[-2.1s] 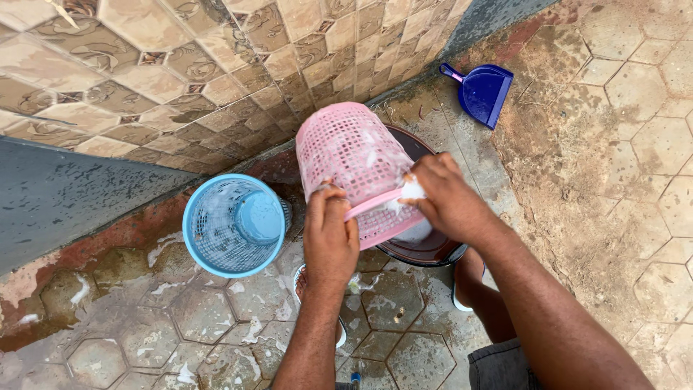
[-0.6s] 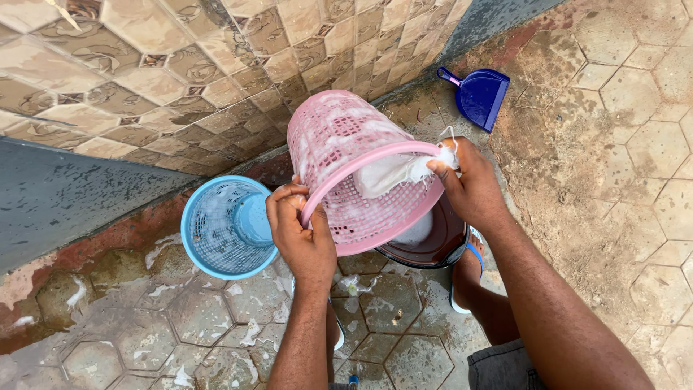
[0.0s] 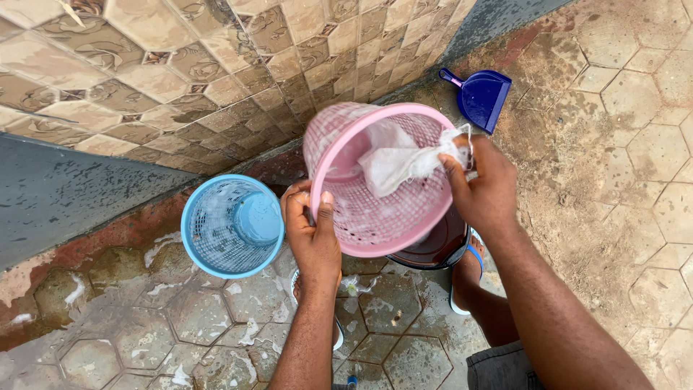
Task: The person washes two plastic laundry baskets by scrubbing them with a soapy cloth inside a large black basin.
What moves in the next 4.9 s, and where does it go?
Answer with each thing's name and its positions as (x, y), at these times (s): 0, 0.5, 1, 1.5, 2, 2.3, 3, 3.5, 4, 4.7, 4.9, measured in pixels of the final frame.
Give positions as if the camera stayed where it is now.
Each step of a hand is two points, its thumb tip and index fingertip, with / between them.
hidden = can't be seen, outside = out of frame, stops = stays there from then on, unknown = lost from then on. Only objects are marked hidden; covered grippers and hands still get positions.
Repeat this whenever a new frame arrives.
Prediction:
pink plastic basket: (379, 180) (419, 212) (422, 216) (395, 192) (366, 184) (362, 170) (380, 209) (380, 200) (374, 194) (393, 198) (393, 204)
white soapy cloth: (407, 163) (382, 194) (383, 188) (358, 198) (352, 208) (359, 201) (400, 178) (516, 106) (406, 171) (389, 175) (389, 178)
left hand: (328, 195)/(323, 203) (357, 203)/(355, 195) (349, 204)/(350, 193) (313, 198)/(322, 207) (289, 196)/(299, 202) (294, 194)/(296, 197) (374, 223)/(364, 213) (352, 208)/(347, 203) (357, 211)/(352, 202) (351, 205)/(349, 200) (357, 202)/(352, 189)
right hand: (444, 158)/(458, 146) (388, 204)/(394, 171) (376, 224)/(376, 187) (342, 238)/(349, 238) (371, 283)/(367, 219) (397, 255)/(387, 230) (419, 196)/(429, 169) (554, 142)/(565, 135) (388, 218)/(385, 193) (388, 232)/(359, 202) (390, 219)/(369, 194)

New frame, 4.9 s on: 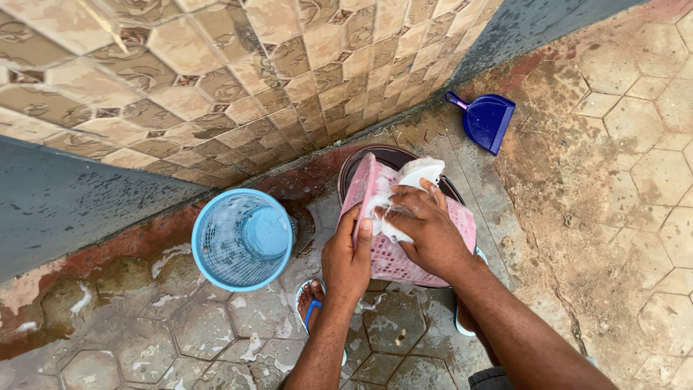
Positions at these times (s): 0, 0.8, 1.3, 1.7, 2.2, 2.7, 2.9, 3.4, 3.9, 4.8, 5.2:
pink plastic basket: (403, 222) (397, 234) (361, 203) (362, 201) (373, 197) (374, 189) (367, 190) (369, 187) (374, 191) (376, 196) (378, 200)
white soapy cloth: (398, 197) (408, 202) (406, 182) (430, 222) (398, 229) (370, 224) (367, 224) (366, 232) (370, 219) (424, 177) (387, 201)
left hand: (368, 220)/(362, 207) (382, 233)/(380, 223) (355, 225)/(351, 209) (345, 227)/(335, 203) (365, 235)/(349, 208) (358, 227)/(352, 204) (333, 223)/(332, 204) (325, 228)/(342, 208) (325, 228)/(343, 207) (323, 229)/(333, 206) (315, 226)/(328, 208)
right hand: (399, 237)/(379, 212) (403, 220)/(398, 196) (390, 250)/(388, 228) (432, 232)/(437, 217) (396, 237)/(391, 213) (384, 236)/(377, 219) (376, 246)/(365, 227) (368, 256)/(358, 234) (378, 239)/(376, 217) (431, 187)/(435, 162) (403, 217)/(399, 195)

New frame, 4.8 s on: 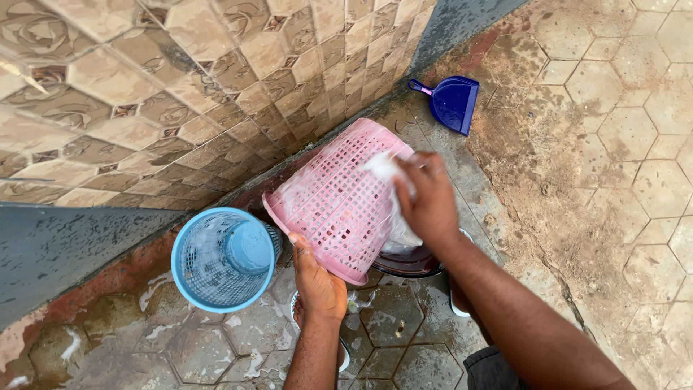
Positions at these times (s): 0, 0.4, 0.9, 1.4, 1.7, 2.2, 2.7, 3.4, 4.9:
pink plastic basket: (341, 199) (345, 202) (345, 201) (340, 191) (331, 183) (336, 194) (350, 190) (352, 190) (353, 199)
white soapy cloth: (386, 173) (351, 202) (367, 188) (344, 255) (336, 254) (349, 253) (357, 233) (338, 241) (347, 254)
left hand: (291, 240)/(301, 215) (283, 239)/(297, 218) (284, 241)/(301, 217) (274, 240)/(295, 212) (275, 243)/(298, 210) (288, 231)/(299, 202) (322, 232)/(325, 210) (302, 236)/(313, 212) (297, 240)/(324, 220)
right hand: (394, 182)/(393, 156) (370, 216)/(362, 195) (381, 203)/(379, 181) (356, 269)/(347, 258) (352, 266)/(341, 253) (355, 264)/(345, 250) (355, 239)/(348, 218) (343, 256)/(337, 235) (346, 266)/(341, 246)

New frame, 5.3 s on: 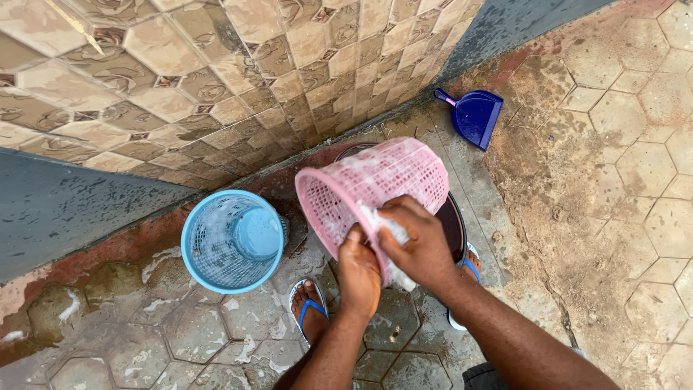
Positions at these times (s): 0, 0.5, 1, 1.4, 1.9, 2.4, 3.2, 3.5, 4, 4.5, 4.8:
pink plastic basket: (374, 197) (363, 205) (369, 209) (368, 207) (359, 203) (379, 199) (358, 207) (367, 214) (359, 204) (365, 210) (365, 213)
white soapy cloth: (388, 230) (367, 234) (433, 212) (372, 220) (359, 244) (404, 220) (367, 230) (428, 217) (358, 230) (412, 208) (398, 190)
left hand: (346, 231)/(375, 220) (350, 233)/(363, 221) (335, 225)/(356, 213) (314, 237)/(341, 215) (318, 232)/(351, 219) (375, 239)/(370, 210) (342, 227)/(348, 215) (366, 256)/(357, 216) (322, 226)/(353, 213) (349, 232)/(352, 213) (357, 234)/(359, 216)
right hand: (377, 233)/(376, 216) (366, 244)/(364, 227) (446, 175)/(451, 159) (387, 226)/(384, 208) (367, 259)/(361, 239) (404, 202)/(404, 186) (372, 236)/(368, 221) (432, 181)/(435, 164) (363, 254)/(359, 235) (416, 194)/(414, 178) (405, 207)/(401, 191)

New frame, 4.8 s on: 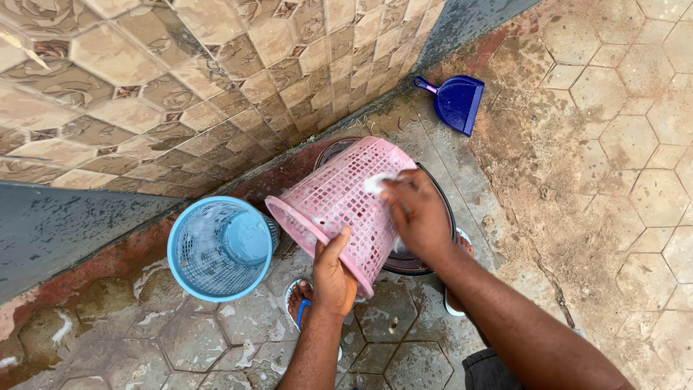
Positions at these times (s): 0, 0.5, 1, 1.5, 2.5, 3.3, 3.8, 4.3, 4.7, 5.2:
pink plastic basket: (348, 210) (349, 199) (345, 205) (348, 203) (335, 207) (343, 217) (346, 201) (334, 215) (351, 202) (350, 207)
white soapy cloth: (379, 184) (360, 206) (387, 177) (350, 221) (346, 229) (361, 205) (392, 184) (358, 210) (355, 215) (381, 189)
left hand: (341, 232)/(343, 213) (344, 246)/(344, 226) (363, 247)/(354, 217) (323, 221)/(339, 207) (324, 221)/(336, 213) (304, 236)/(326, 217) (349, 254)/(340, 221) (322, 225)/(334, 212) (350, 247)/(345, 226) (345, 229)/(346, 213)
right hand: (388, 201)/(381, 185) (370, 220)/(363, 207) (395, 189)/(389, 173) (359, 234)/(352, 219) (350, 250)/(349, 237) (369, 219)/(367, 206) (395, 191)/(396, 177) (361, 226)/(357, 212) (368, 220)/(363, 209) (393, 200)/(390, 184)

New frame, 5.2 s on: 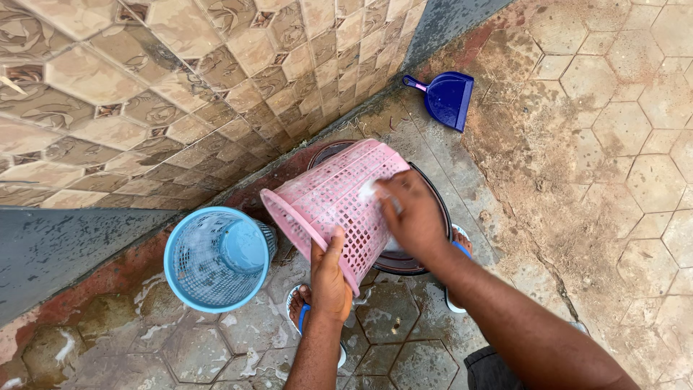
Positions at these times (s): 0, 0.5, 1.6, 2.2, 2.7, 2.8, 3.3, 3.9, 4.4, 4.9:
white soapy cloth: (369, 191) (358, 208) (394, 218) (335, 234) (404, 212) (407, 212) (338, 248) (346, 222) (349, 216) (337, 228)
left hand: (334, 233)/(337, 217) (345, 255)/(337, 224) (340, 253)/(333, 221) (305, 237)/(334, 224) (351, 263)/(344, 228) (351, 261)/(342, 226) (329, 229)/(342, 222) (340, 250)/(339, 229) (320, 243)/(328, 224) (291, 238)/(322, 216)
right hand: (382, 202)/(378, 185) (368, 216)/(363, 201) (390, 189)/(388, 175) (345, 245)/(340, 231) (402, 175)/(402, 161) (403, 175)/(403, 161) (347, 252)/(341, 236) (359, 231)/(352, 217) (356, 221)/(355, 208) (344, 237)/(341, 223)

